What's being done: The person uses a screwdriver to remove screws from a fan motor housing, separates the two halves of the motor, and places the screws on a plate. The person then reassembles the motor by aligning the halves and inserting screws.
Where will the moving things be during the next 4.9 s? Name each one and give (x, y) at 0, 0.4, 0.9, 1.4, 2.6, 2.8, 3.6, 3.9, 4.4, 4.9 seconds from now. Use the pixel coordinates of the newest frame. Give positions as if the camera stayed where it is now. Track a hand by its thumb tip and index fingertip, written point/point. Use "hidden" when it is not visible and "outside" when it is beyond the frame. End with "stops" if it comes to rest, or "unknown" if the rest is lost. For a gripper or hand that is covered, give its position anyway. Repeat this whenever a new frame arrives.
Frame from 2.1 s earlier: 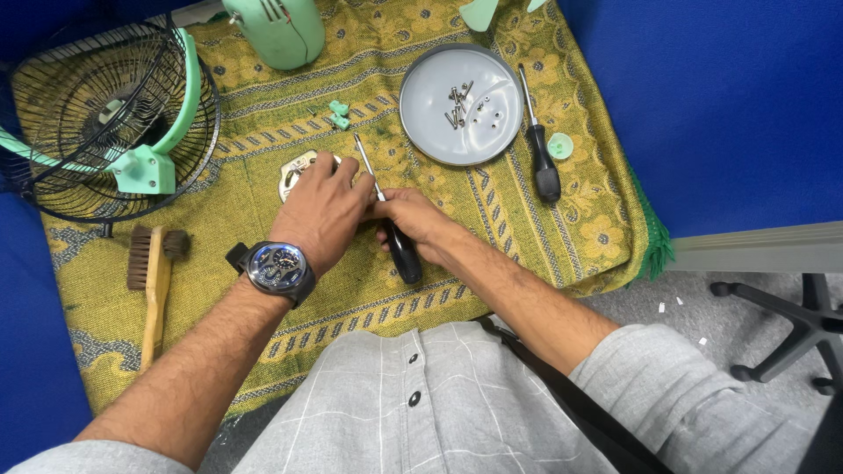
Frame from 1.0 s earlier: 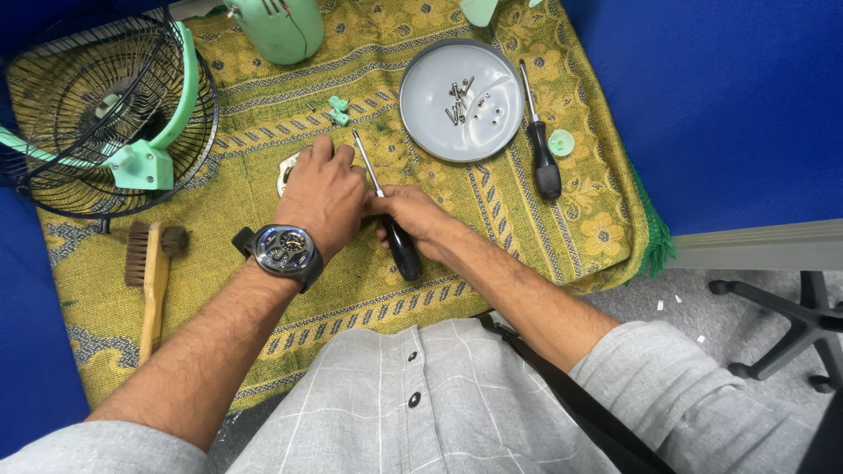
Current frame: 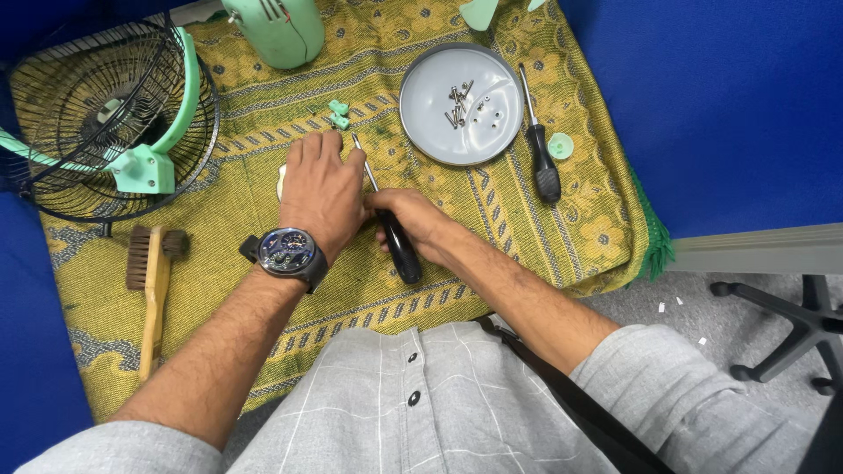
left hand: (360, 199)/(349, 170) (357, 190)/(294, 108) (349, 228)/(288, 152) stops
right hand: (367, 203)/(363, 213) (357, 207)/(359, 212) (350, 201)/(361, 215) (352, 202)/(359, 214) (358, 190)/(360, 214) (349, 210)/(358, 217) (359, 189)/(361, 216) (357, 195)/(358, 214) (362, 186)/(359, 216) (353, 197)/(358, 218)

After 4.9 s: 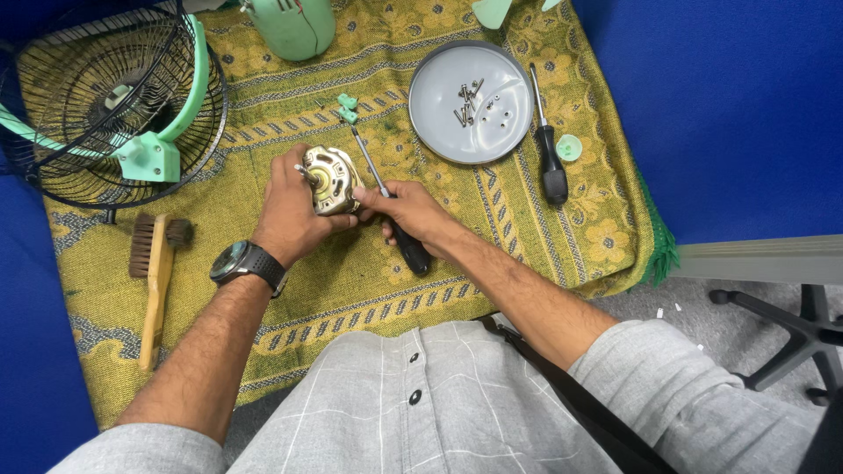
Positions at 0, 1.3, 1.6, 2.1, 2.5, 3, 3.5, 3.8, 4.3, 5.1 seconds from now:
black-handled screwdriver: (389, 201) (389, 203) (389, 203) (389, 203) (390, 205) (389, 191) (379, 188) (376, 188) (392, 188) (433, 134)
right hand: (363, 190)/(367, 211) (363, 191)/(367, 212) (365, 189)/(367, 210) (364, 204)/(367, 211) (367, 212)/(366, 206) (373, 213)/(376, 178) (370, 201)/(370, 187) (369, 200)/(370, 190) (396, 194)/(399, 193) (424, 144)/(428, 137)

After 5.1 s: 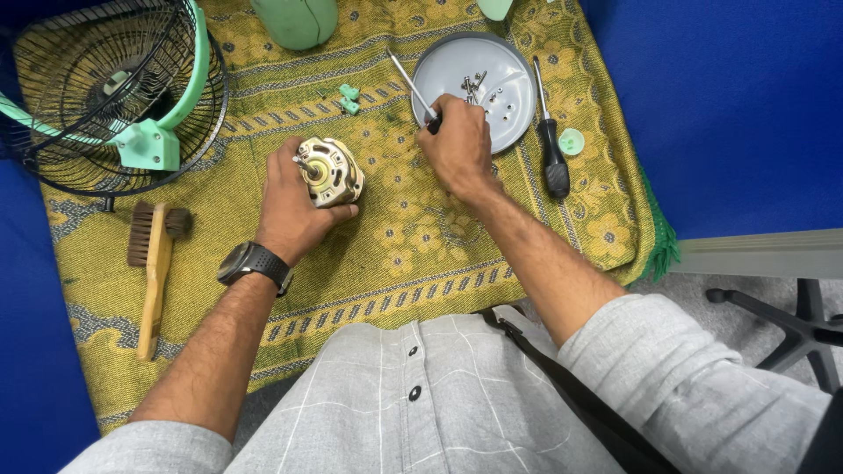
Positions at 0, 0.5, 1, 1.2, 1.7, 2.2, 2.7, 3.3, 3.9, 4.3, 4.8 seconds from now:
black-handled screwdriver: (436, 124) (420, 131) (381, 157) (382, 160) (397, 175) (382, 179) (416, 197) (401, 170) (410, 176) (401, 178) (398, 190)
left hand: (356, 213)/(297, 138) (353, 217)/(298, 138) (348, 222)/(278, 142) (359, 211)/(289, 147) (360, 212)/(297, 139) (349, 221)/(307, 144) (351, 224)/(289, 149) (327, 230)/(294, 158) (358, 204)/(290, 138) (357, 211)/(303, 137) (342, 190)/(296, 115)
right hand: (427, 134)/(431, 127) (404, 137)/(403, 133) (359, 163)/(349, 140) (360, 170)/(350, 146) (374, 183)/(370, 171) (362, 190)/(359, 164) (394, 203)/(387, 184) (379, 184)/(368, 162) (386, 187)/(386, 175) (371, 176)/(367, 180) (367, 190)/(368, 194)

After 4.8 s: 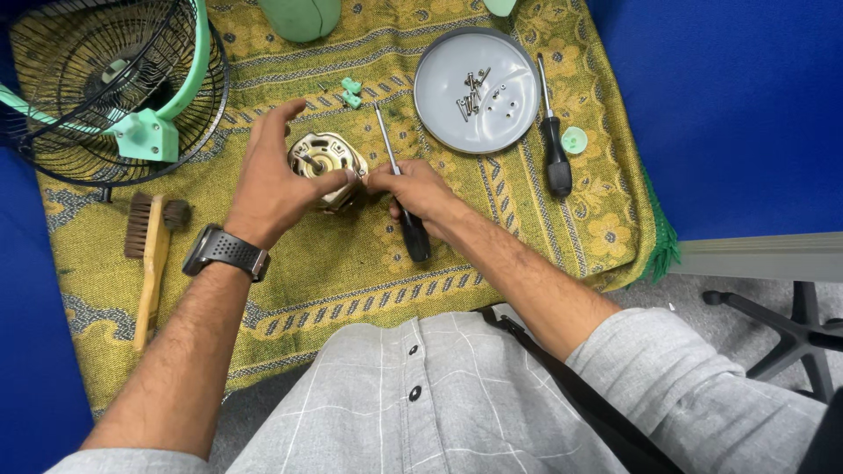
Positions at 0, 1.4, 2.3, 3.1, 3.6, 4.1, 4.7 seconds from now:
left hand: (345, 180)/(301, 103) (361, 184)/(361, 160) (354, 184)/(359, 150) (355, 186)/(361, 151) (369, 184)/(360, 164) (368, 180)/(359, 164) (368, 175)/(359, 159)
right hand: (370, 182)/(370, 186) (377, 167)/(380, 182) (375, 170)/(376, 182) (372, 172)/(377, 181) (379, 168)/(380, 182) (382, 168)/(383, 182) (382, 184)/(379, 181)

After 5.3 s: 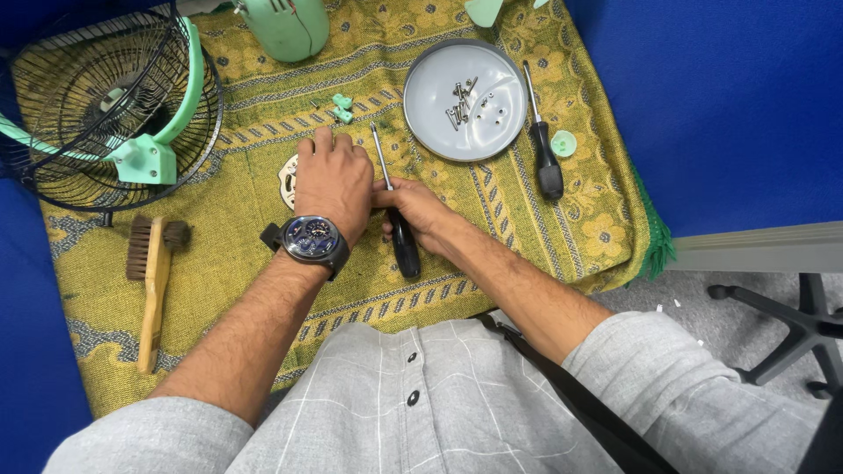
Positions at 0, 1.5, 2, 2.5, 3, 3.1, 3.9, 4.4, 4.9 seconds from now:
left hand: (376, 192)/(346, 166) (366, 233)/(364, 206) (371, 233)/(367, 213) (377, 235)/(369, 206) (377, 233)/(369, 210) (377, 233)/(368, 211) (377, 235)/(369, 210) (374, 240)/(368, 207) (374, 230)/(370, 215)
right hand: (371, 199)/(368, 194) (369, 197)/(365, 197) (372, 200)/(367, 198) (370, 199)/(368, 198) (373, 199)/(371, 202) (374, 197)/(374, 204) (374, 203)/(371, 199) (376, 206)/(375, 204) (386, 209)/(391, 209)

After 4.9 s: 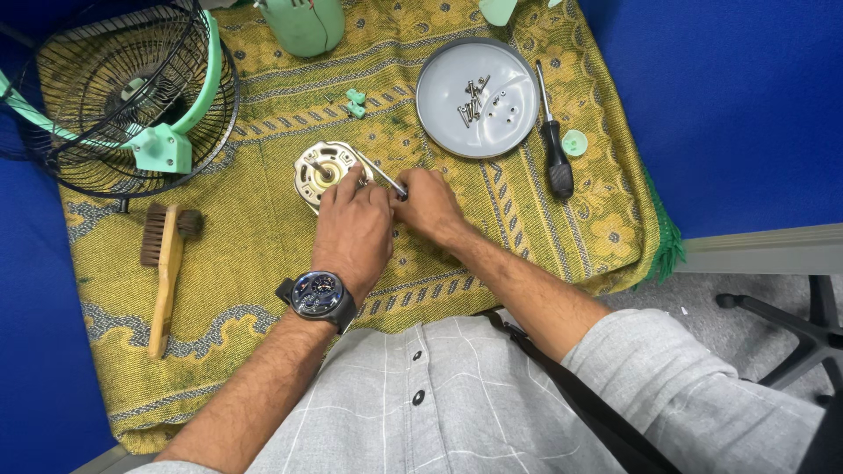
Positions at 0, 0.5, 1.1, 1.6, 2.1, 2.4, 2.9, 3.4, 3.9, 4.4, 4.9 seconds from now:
round metal fan motor: (332, 178) (317, 181) (317, 181) (317, 181) (317, 181) (317, 181) (317, 181) (317, 181) (320, 193) (322, 179) (330, 182)
black-handled screwdriver: (400, 192) (433, 189) (432, 188) (436, 181) (437, 172) (433, 172) (461, 122) (458, 129) (389, 181) (390, 197) (395, 176)
left hand: (381, 219)/(377, 204) (398, 176)/(390, 171) (393, 180)/(396, 164) (402, 190)/(402, 172) (399, 181)/(402, 163) (393, 182)/(398, 164) (358, 190)/(357, 170) (394, 244)/(385, 236) (330, 247)/(258, 201) (357, 210)/(285, 151) (319, 222)/(283, 149)
right hand: (394, 199)/(398, 200) (410, 182)/(405, 181) (406, 176)/(409, 184) (410, 179)/(413, 183) (411, 171)/(414, 175) (407, 177)/(410, 177) (445, 132)/(444, 130) (439, 139)/(441, 133) (367, 185)/(365, 175) (375, 207)/(372, 206) (377, 186)/(369, 156)

